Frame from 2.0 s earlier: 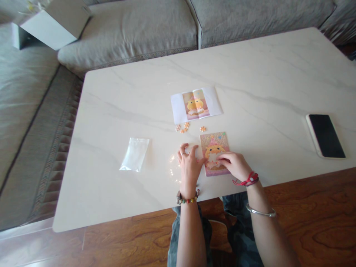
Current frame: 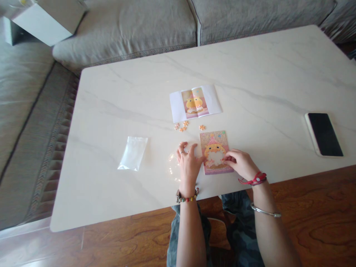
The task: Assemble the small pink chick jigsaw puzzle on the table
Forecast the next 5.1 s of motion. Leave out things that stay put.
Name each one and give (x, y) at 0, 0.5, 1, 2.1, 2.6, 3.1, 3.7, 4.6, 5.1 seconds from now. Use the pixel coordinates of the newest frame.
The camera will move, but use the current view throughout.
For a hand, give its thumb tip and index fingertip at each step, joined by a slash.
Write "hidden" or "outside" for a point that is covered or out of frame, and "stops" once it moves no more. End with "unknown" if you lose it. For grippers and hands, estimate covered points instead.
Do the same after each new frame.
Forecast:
orange and pink puzzle piece: (202, 127) (202, 127) (202, 127) (202, 127) (202, 127) (203, 128) (211, 129) stops
left hand: (203, 158)/(197, 146) (202, 158)/(197, 146) (202, 158)/(197, 146) (178, 155)/(179, 148) (180, 155)/(182, 150) stops
right hand: (224, 161)/(225, 163) (231, 157)/(226, 157) (225, 159)/(228, 160) (227, 149)/(227, 151) (216, 131)/(213, 131) (204, 129)/(204, 128) (213, 129)/(211, 128) (195, 133)/(190, 134) (210, 129)/(205, 128)

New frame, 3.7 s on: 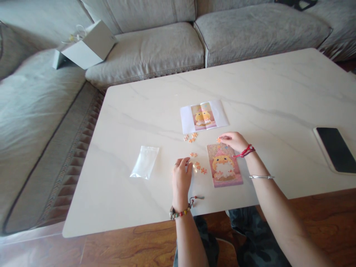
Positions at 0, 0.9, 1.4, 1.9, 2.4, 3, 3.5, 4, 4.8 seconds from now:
pale pink puzzle piece: (186, 138) (186, 138) (186, 138) (186, 138) (186, 137) (220, 159) (221, 164) (223, 166) (223, 169)
left hand: (190, 164)/(191, 160) (189, 163)/(191, 158) (189, 163)/(191, 158) (189, 163)/(191, 158) (189, 163)/(190, 158) (224, 164)/(221, 166) (217, 170)/(218, 167) (220, 173)/(221, 171) (220, 173)/(221, 172)
right hand: (221, 140)/(218, 140) (204, 144)/(199, 145) (218, 141)/(213, 140) (186, 140)/(186, 138) (188, 143)/(185, 137) (225, 163)/(221, 159) (227, 168)/(220, 165) (229, 168)/(222, 166) (229, 171)/(225, 172)

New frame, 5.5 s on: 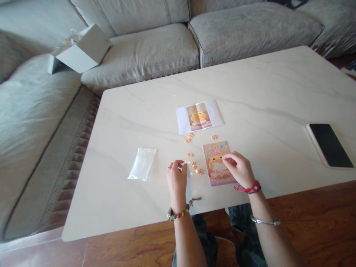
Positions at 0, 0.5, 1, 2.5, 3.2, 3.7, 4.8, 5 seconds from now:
pink and orange puzzle piece: (201, 171) (201, 172) (211, 166) (221, 168) (220, 169) (222, 166) (220, 167) (220, 169)
left hand: (184, 165)/(184, 164) (189, 167)/(190, 164) (193, 167)/(195, 164) (197, 167)/(198, 164) (197, 166)/(198, 163) (197, 166)/(199, 163) (205, 167)/(199, 157) (190, 167)/(189, 164)
right hand: (225, 160)/(222, 162) (204, 175)/(202, 173) (214, 168)/(212, 167) (223, 168)/(221, 169) (222, 171)/(223, 171) (224, 169)/(221, 165) (223, 169)/(221, 170) (223, 169)/(220, 172)

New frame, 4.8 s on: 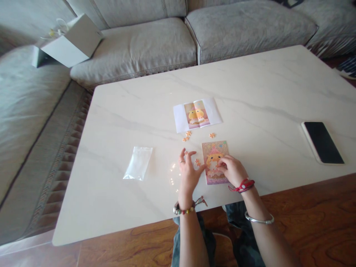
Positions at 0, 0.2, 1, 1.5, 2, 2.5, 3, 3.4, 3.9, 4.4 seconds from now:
orange patterned puzzle piece: (197, 162) (197, 162) (200, 163) (199, 166) (209, 162) (202, 163) (202, 162) (212, 163) stops
left hand: (204, 166)/(197, 155) (188, 166)/(187, 162) (201, 167)/(201, 162) (199, 168)/(202, 167) (207, 166)/(210, 163) (205, 167)/(204, 163) (202, 164)/(202, 163) (214, 167)/(211, 162) stops
right hand: (221, 167)/(219, 168) (221, 167)/(219, 170) (220, 163)/(217, 163) (220, 163)/(217, 163) (220, 164)/(218, 165) (228, 166)/(227, 167) (228, 163)/(227, 165) (229, 160)/(227, 162) stops

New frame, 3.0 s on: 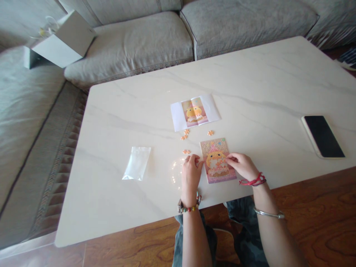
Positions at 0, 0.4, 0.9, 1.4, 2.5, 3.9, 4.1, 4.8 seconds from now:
orange patterned puzzle piece: (201, 160) (211, 161) (214, 161) (214, 161) hidden hidden hidden hidden
peach puzzle piece: (187, 151) (187, 151) (187, 151) (187, 151) (186, 149) (199, 140) stops
left hand: (201, 162)/(200, 161) (213, 165)/(210, 160) (216, 165)/(211, 160) (216, 164)/(210, 160) (179, 159)/(179, 154) (199, 163)/(199, 158) (201, 163)/(200, 158) (207, 166)/(205, 159)
right hand: (227, 161)/(226, 163) (228, 158)/(226, 159) (229, 157)/(228, 160) (227, 158)/(226, 160) (181, 151)/(180, 145) (216, 163)/(215, 164) stops

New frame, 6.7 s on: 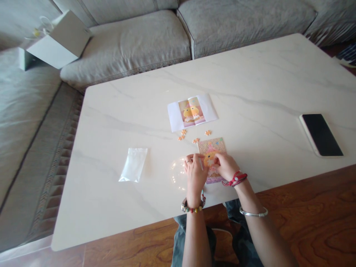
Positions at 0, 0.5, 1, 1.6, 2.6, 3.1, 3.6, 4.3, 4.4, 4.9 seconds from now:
orange and pink puzzle piece: (208, 133) (208, 133) (208, 133) (208, 133) (208, 133) (208, 133) (223, 156) (223, 159) (222, 158) (219, 155)
left hand: (207, 167)/(204, 159) (208, 168)/(204, 158) (207, 166)/(204, 161) (210, 164)/(201, 155) (204, 161)/(192, 153) (189, 158)/(185, 156) (191, 158)/(189, 156) (196, 158)/(196, 156) stops
right hand: (217, 165)/(215, 166) (215, 164)/(217, 164) (221, 162)/(223, 163) (218, 161)/(222, 164) (221, 158)/(224, 161) (209, 134)/(207, 132) (227, 156)/(224, 155) (226, 160)/(221, 161) (226, 160)/(220, 159) (223, 158)/(219, 155)

